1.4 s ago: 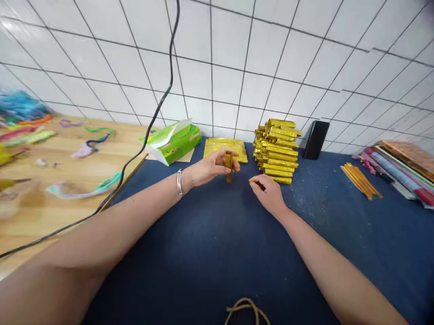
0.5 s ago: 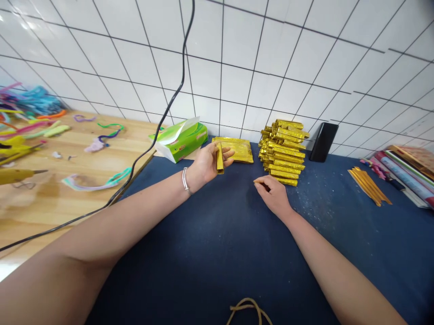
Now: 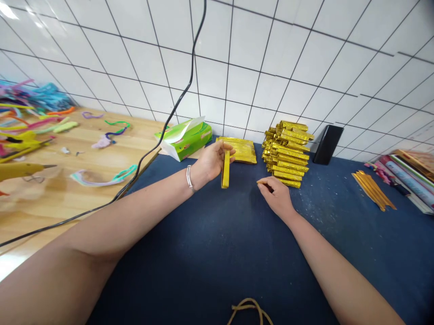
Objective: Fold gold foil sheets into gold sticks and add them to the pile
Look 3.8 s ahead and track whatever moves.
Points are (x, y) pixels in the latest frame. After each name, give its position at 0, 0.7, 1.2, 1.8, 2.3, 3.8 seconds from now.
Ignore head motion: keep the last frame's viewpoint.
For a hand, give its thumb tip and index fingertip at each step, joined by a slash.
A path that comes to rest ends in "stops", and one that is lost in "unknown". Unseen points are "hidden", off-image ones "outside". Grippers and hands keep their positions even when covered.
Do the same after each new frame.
folded gold foil stick: (226, 169) (228, 184) (237, 174) (254, 177) (257, 184) hidden
left hand: (223, 141)/(227, 145) (221, 174)/(237, 175) (228, 178)/(231, 174) (249, 185)/(251, 175) (254, 193)/(256, 186) (237, 153)/(237, 151)
right hand: (262, 185)/(258, 185) (261, 187)/(257, 187) (260, 192)/(255, 191) (268, 187)/(265, 182) (263, 193)/(266, 177) (266, 150)/(258, 144)

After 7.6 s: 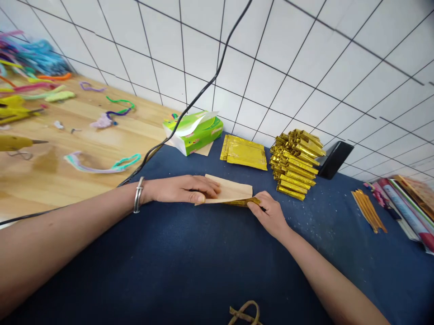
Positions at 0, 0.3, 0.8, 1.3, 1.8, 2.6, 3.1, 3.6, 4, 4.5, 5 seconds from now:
left hand: (205, 201)/(219, 197) (215, 192)/(215, 192) (212, 188)/(217, 170) (213, 188)/(216, 177) (210, 189)/(206, 185) (214, 183)/(216, 173) (214, 178)/(214, 179) (212, 176)/(211, 180) (213, 181)/(213, 179) (218, 195)/(227, 195) (220, 222)/(232, 203)
right hand: (251, 203)/(251, 211) (249, 197)/(256, 208) (249, 199)/(254, 204) (250, 200)/(255, 205) (249, 200)/(252, 195) (254, 198)/(255, 202) (253, 197)/(255, 205) (255, 196)/(254, 200) (253, 191)/(256, 201) (254, 193)/(257, 200) (254, 194)/(256, 189)

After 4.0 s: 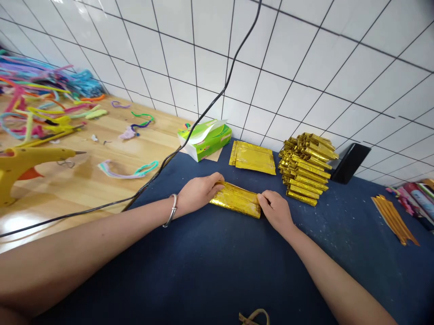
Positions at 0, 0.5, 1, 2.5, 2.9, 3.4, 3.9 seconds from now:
gold foil sheet with tan paper back: (237, 200) (241, 203) (241, 201) (249, 209) (250, 209) (245, 205) (236, 202)
left hand: (222, 186)/(222, 184) (227, 199)/(235, 200) (229, 226)/(240, 207) (248, 206)/(240, 199) (248, 209)/(242, 198) (239, 204)/(241, 193) (231, 198)/(233, 193)
right hand: (261, 196)/(264, 206) (262, 198)/(265, 205) (262, 199)/(264, 194) (250, 252)/(260, 230) (248, 254)/(260, 234) (231, 198)/(235, 181) (230, 213)/(237, 191)

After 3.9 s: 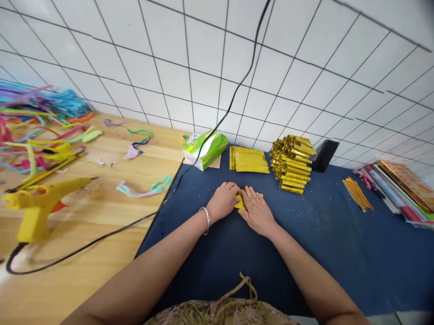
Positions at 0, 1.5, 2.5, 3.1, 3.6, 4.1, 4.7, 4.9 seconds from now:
left hand: (238, 197)/(239, 194) (245, 210)/(246, 192) (239, 204)/(237, 187) (240, 205)/(234, 182) (251, 223)/(251, 198) (248, 211)/(251, 200) (246, 207)/(248, 195) (246, 208)/(249, 195)
right hand: (240, 210)/(242, 191) (247, 213)/(248, 194) (256, 216)/(258, 196) (258, 211)/(262, 192) (252, 219)/(251, 198) unknown

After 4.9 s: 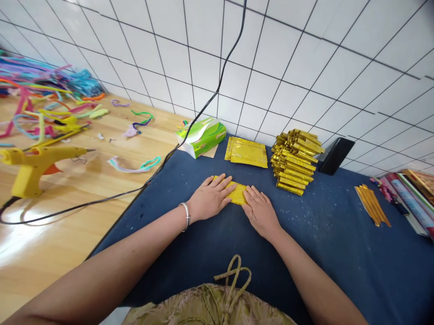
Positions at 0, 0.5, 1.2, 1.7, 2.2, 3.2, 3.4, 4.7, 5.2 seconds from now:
left hand: (231, 200)/(237, 187) (231, 200)/(237, 187) (216, 193)/(221, 171) (215, 193)/(223, 172) (217, 193)/(225, 170) (208, 200)/(213, 199) (212, 193)/(213, 195) (232, 203)/(228, 203) (230, 217)/(236, 207)
right hand: (245, 205)/(243, 192) (246, 201)/(246, 187) (251, 202)/(253, 185) (252, 202)/(256, 184) (252, 202)/(249, 197) (239, 223)/(236, 219) (239, 215)/(241, 217) (244, 204)/(245, 208) (256, 193)/(261, 182)

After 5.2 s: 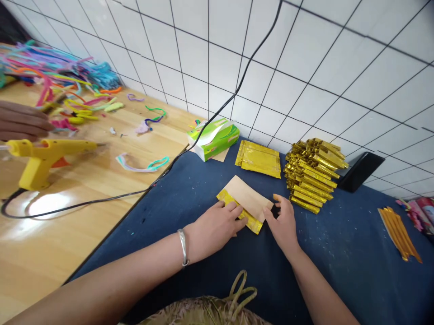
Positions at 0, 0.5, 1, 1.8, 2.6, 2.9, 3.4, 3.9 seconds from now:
gold foil sheet with tan paper back: (245, 204) (238, 209) (239, 210) (237, 209) (245, 225) stops
left hand: (237, 234)/(244, 223) (235, 240)/(245, 221) (231, 219)/(236, 220) (226, 207)/(224, 209) (239, 234)/(251, 221) (239, 236)/(252, 212) (236, 235)/(250, 212) (238, 236)/(248, 215)
right hand: (267, 209)/(274, 197) (262, 216)/(252, 211) (259, 218)/(250, 218) (260, 215)/(256, 210) (258, 213)/(255, 198) (255, 220)/(254, 202) (246, 230)/(252, 204) (248, 231)/(251, 205)

